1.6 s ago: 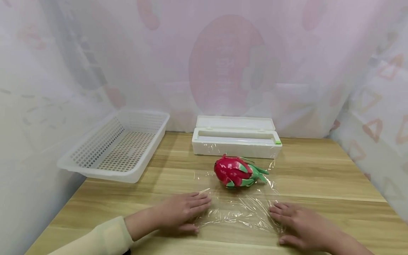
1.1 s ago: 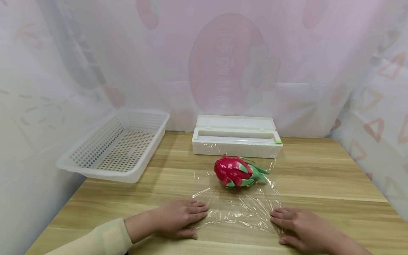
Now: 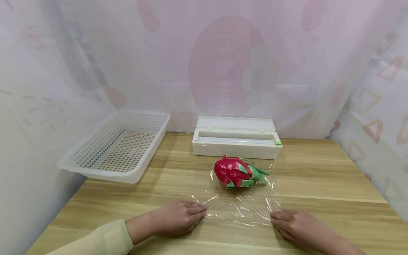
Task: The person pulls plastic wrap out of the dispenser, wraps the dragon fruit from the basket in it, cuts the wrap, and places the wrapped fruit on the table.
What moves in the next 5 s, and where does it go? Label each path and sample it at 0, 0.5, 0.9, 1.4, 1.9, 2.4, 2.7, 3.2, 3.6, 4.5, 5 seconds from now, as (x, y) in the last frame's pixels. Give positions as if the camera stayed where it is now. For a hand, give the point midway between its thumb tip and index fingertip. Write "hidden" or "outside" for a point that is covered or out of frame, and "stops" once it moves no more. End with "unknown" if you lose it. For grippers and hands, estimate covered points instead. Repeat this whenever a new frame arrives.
clear plastic wrap sheet: (238, 193) (237, 185) (238, 178) (239, 174) (239, 170) stops
left hand: (197, 217) (195, 201) (194, 187) (195, 174) (198, 160) (199, 158) (200, 157) (211, 187) (213, 181) stops
right hand: (266, 223) (271, 209) (273, 198) (273, 186) (271, 177) (268, 173) (268, 173) (268, 173) (268, 173) (262, 190) (252, 186)

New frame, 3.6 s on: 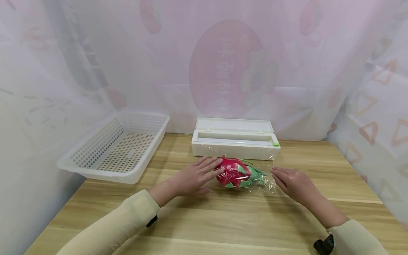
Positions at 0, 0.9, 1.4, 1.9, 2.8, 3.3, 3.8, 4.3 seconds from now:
clear plastic wrap sheet: (240, 171) (240, 171) (238, 170) (237, 169) (235, 163) stops
left hand: (212, 181) (213, 179) (213, 179) (215, 179) (218, 170) (220, 168) (219, 165) (219, 164)
right hand: (266, 174) (260, 190) (250, 187) (247, 179) (239, 172) (236, 170) stops

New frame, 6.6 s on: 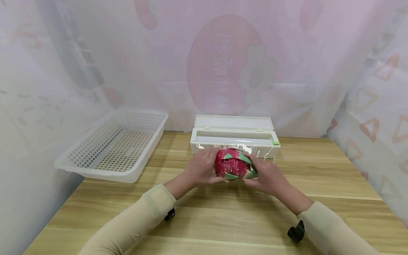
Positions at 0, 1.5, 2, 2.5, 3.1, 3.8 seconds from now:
right hand: (240, 167) (241, 172) (240, 173) (240, 174) (242, 175) (243, 177)

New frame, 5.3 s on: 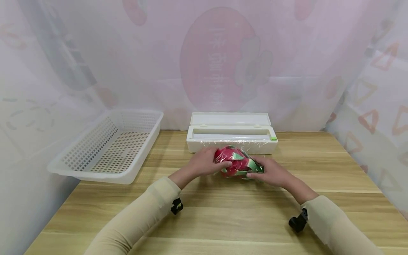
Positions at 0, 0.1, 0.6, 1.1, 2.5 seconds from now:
clear plastic wrap sheet: (236, 159) (236, 159) (236, 158) (237, 158) (242, 165)

